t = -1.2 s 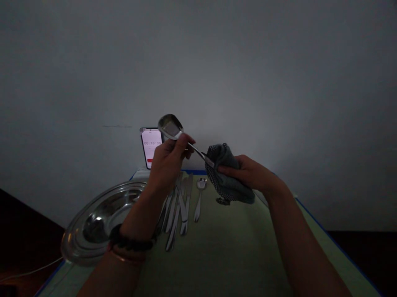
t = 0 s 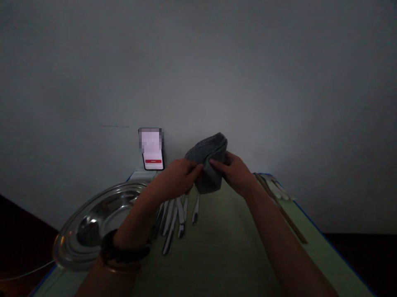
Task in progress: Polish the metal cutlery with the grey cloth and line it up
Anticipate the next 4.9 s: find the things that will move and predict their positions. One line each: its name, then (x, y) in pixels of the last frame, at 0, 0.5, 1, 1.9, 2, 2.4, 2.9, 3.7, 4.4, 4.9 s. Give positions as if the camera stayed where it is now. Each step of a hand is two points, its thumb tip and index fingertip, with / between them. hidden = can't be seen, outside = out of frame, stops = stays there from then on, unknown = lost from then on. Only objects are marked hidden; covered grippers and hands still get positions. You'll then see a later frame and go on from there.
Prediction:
grey cloth: (208, 161) (212, 155) (219, 169) (203, 162) (208, 161) (222, 148) (214, 151) (227, 173) (223, 159) (235, 202)
large metal spoon: hidden hidden hidden (191, 161) (192, 162) (207, 159) (198, 160) (199, 162) (200, 163) (209, 183)
left hand: (206, 167)/(199, 184) (210, 161)/(203, 181) (207, 173)/(204, 189) (194, 165)/(193, 175) (193, 166)/(191, 176) (205, 164)/(205, 178) (203, 162)/(200, 172) (205, 165)/(191, 180) (212, 156)/(208, 164) (210, 171)/(191, 190)
right hand: (212, 160)/(210, 154) (221, 148)/(217, 159) (215, 158)/(218, 169) (208, 152)/(204, 154) (209, 153)/(207, 155) (238, 139)/(222, 144) (220, 143)/(215, 143) (220, 156)/(219, 166) (229, 139)/(219, 146) (217, 189)/(210, 186)

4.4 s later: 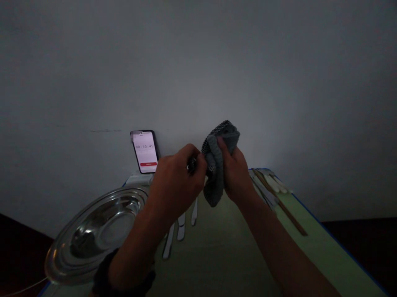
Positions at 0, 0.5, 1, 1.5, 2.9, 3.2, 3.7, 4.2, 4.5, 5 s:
grey cloth: (217, 158) (231, 202) (230, 169) (225, 198) (236, 185) (232, 146) (215, 146) (206, 171) (208, 194) (222, 184)
large metal spoon: (194, 164) (203, 184) (209, 165) hidden (211, 173) (217, 167) (210, 162) (207, 149) (193, 170) (197, 168)
left hand: (205, 156)/(202, 164) (203, 173)/(185, 194) (199, 170)/(195, 176) (205, 182)/(203, 189) (179, 168)/(175, 176) (201, 192)/(197, 203) (203, 178)/(202, 186) (189, 163)/(184, 170) (191, 162)/(189, 157) (180, 157)/(181, 160)
right hand: (222, 137)/(212, 145) (213, 191)/(205, 188) (221, 164)/(219, 161) (215, 194)/(218, 199) (225, 177)/(224, 178) (232, 136)/(230, 143) (223, 134)/(212, 138) (203, 156)/(202, 163) (198, 181)/(199, 187) (214, 176)/(213, 183)

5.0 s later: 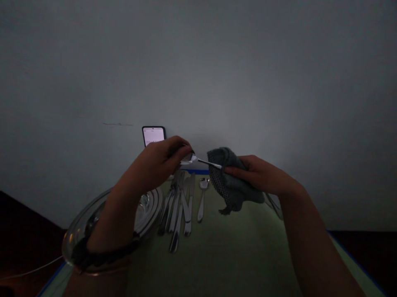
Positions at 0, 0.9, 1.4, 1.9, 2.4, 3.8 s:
grey cloth: (233, 181) (236, 188) (236, 191) (232, 189) (236, 186) (226, 160)
large metal spoon: (208, 163) (212, 172) (215, 175) (212, 173) (215, 162) (202, 151)
left hand: (192, 151)/(192, 155) (207, 180)/(208, 161) (214, 189)/(216, 165) (209, 182)/(210, 159) (217, 169)/(218, 155) (203, 153)/(206, 161)
right hand: (225, 172)/(223, 180) (225, 176)/(222, 182) (222, 178)/(221, 183) (220, 179)/(217, 183) (224, 174)/(220, 182) (232, 147)/(231, 147)

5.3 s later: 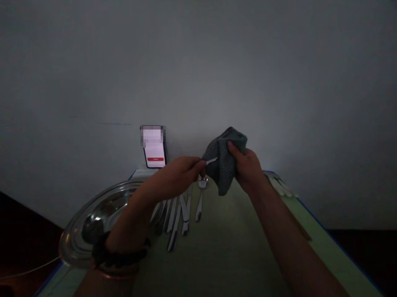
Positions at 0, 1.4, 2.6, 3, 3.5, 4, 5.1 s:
grey cloth: (223, 157) (230, 152) (216, 173) (220, 179) stops
large metal spoon: (211, 161) (212, 159) (253, 184) (255, 180) (260, 186) (259, 183) (268, 174)
left hand: (207, 165)/(204, 180) (206, 164)/(197, 182) (233, 186)/(230, 186) (243, 196)/(238, 189) (250, 195)/(242, 181) (249, 195)/(241, 181) (251, 188)/(244, 176)
right hand: (229, 142)/(223, 150) (241, 136)/(230, 152) (247, 177)/(247, 181) (248, 180)/(250, 182) (251, 182)/(251, 179) (246, 179)/(253, 185) (263, 172)/(264, 170)

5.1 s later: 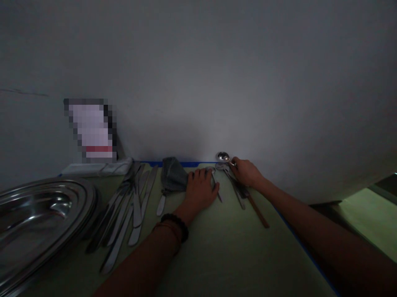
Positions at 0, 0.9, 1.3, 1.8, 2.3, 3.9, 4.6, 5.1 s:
large metal spoon: (236, 167) (233, 175) (233, 175) (231, 176) (230, 176) hidden (237, 177) (235, 177)
right hand: (231, 165)/(232, 164) (232, 173)/(234, 171) (230, 179)/(232, 174) (232, 177)/(228, 168) (233, 173)/(228, 168) unknown

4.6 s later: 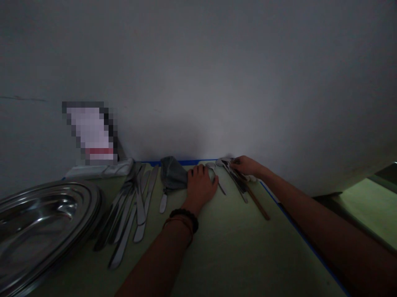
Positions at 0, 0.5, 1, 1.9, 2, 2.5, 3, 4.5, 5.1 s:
grey cloth: (174, 175) (174, 175) (174, 175) (171, 173) (176, 175) (170, 178) (193, 169) (196, 171) (190, 182)
large metal spoon: (236, 172) (234, 173) (234, 174) (230, 181) stops
small metal spoon: (164, 201) (164, 201) (164, 201) (164, 201) (164, 201) (164, 201) (164, 201) (166, 190) (158, 199)
left hand: (217, 176)/(208, 169) (217, 176)/(209, 169) (218, 176)/(211, 166) (194, 185)/(198, 173) (181, 189)/(183, 174) (145, 202)/(145, 201) (154, 204)/(150, 195) (164, 197)/(167, 195) (164, 196)/(168, 199)
right hand: (230, 165)/(232, 170) (231, 168)/(231, 168) (232, 171)/(230, 166) (213, 178)/(210, 174) (204, 178)/(202, 174) (170, 190)/(175, 177) (198, 170)/(197, 169) (205, 172)/(196, 166) (193, 168)/(190, 170)

